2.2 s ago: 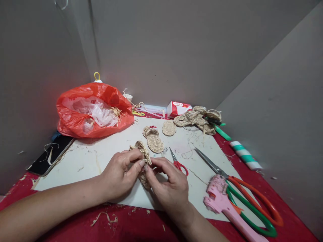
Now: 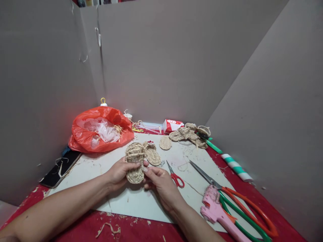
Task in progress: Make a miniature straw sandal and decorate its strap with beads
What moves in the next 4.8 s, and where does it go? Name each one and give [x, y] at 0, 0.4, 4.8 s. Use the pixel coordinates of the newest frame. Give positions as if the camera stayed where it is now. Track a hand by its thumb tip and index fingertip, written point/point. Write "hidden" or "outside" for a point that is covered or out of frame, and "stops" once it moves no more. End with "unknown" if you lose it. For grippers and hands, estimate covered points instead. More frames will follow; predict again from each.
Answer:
straw sandal with red beads: [152, 154] [152, 154] [171, 148]
left hand: [143, 165]/[145, 161] [140, 163]/[143, 162] [135, 160]/[137, 165]
right hand: [143, 167]/[142, 176] [202, 173]/[201, 176] [166, 136]/[158, 146]

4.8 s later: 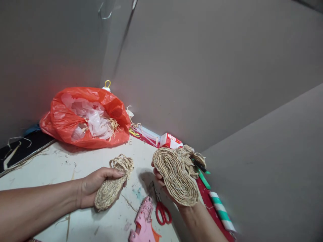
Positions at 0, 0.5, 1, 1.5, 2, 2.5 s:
plain woven straw sandal: [113, 183] [113, 183] [113, 192] [134, 181] [130, 189] [130, 192]
straw sandal with red beads: [175, 176] [170, 173] [165, 170] [160, 167] stops
left hand: [123, 174]/[123, 183] [122, 174]/[123, 184] [122, 182]/[125, 202] [128, 162]/[130, 175] [132, 181]/[129, 180] [130, 183]/[131, 179]

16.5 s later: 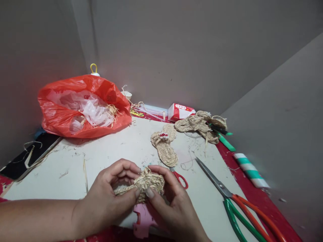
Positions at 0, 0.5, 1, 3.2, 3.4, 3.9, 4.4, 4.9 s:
plain woven straw sandal: [142, 185] [141, 180] [139, 181] [136, 177] [139, 184] [138, 190] [135, 194] [155, 195]
left hand: [141, 190]/[139, 177] [136, 178]/[134, 164] [137, 180]/[135, 168] [133, 170]/[126, 157] [134, 173]/[129, 157] [138, 171]/[133, 157] [139, 172]/[137, 162] [134, 183]/[139, 158]
right hand: [147, 188]/[149, 169] [153, 200]/[155, 185] [148, 200]/[144, 185] unknown

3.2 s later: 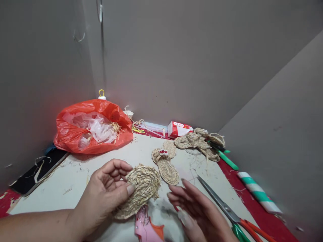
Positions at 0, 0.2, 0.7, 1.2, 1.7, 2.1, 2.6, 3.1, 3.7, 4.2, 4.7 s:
plain woven straw sandal: [137, 191] [140, 198] [139, 205] [137, 209] [155, 211] [159, 196] [128, 174] [131, 169] [135, 169] [131, 169] [111, 175]
left hand: [134, 184]/[128, 172] [136, 186]/[131, 172] [139, 185]/[135, 173] [140, 187]/[138, 178] [136, 198]/[140, 174] [125, 165]/[128, 156] [111, 151]/[115, 142] [133, 182]/[140, 176] [138, 188]/[146, 172] [129, 172]/[135, 170] [115, 167]/[121, 158]

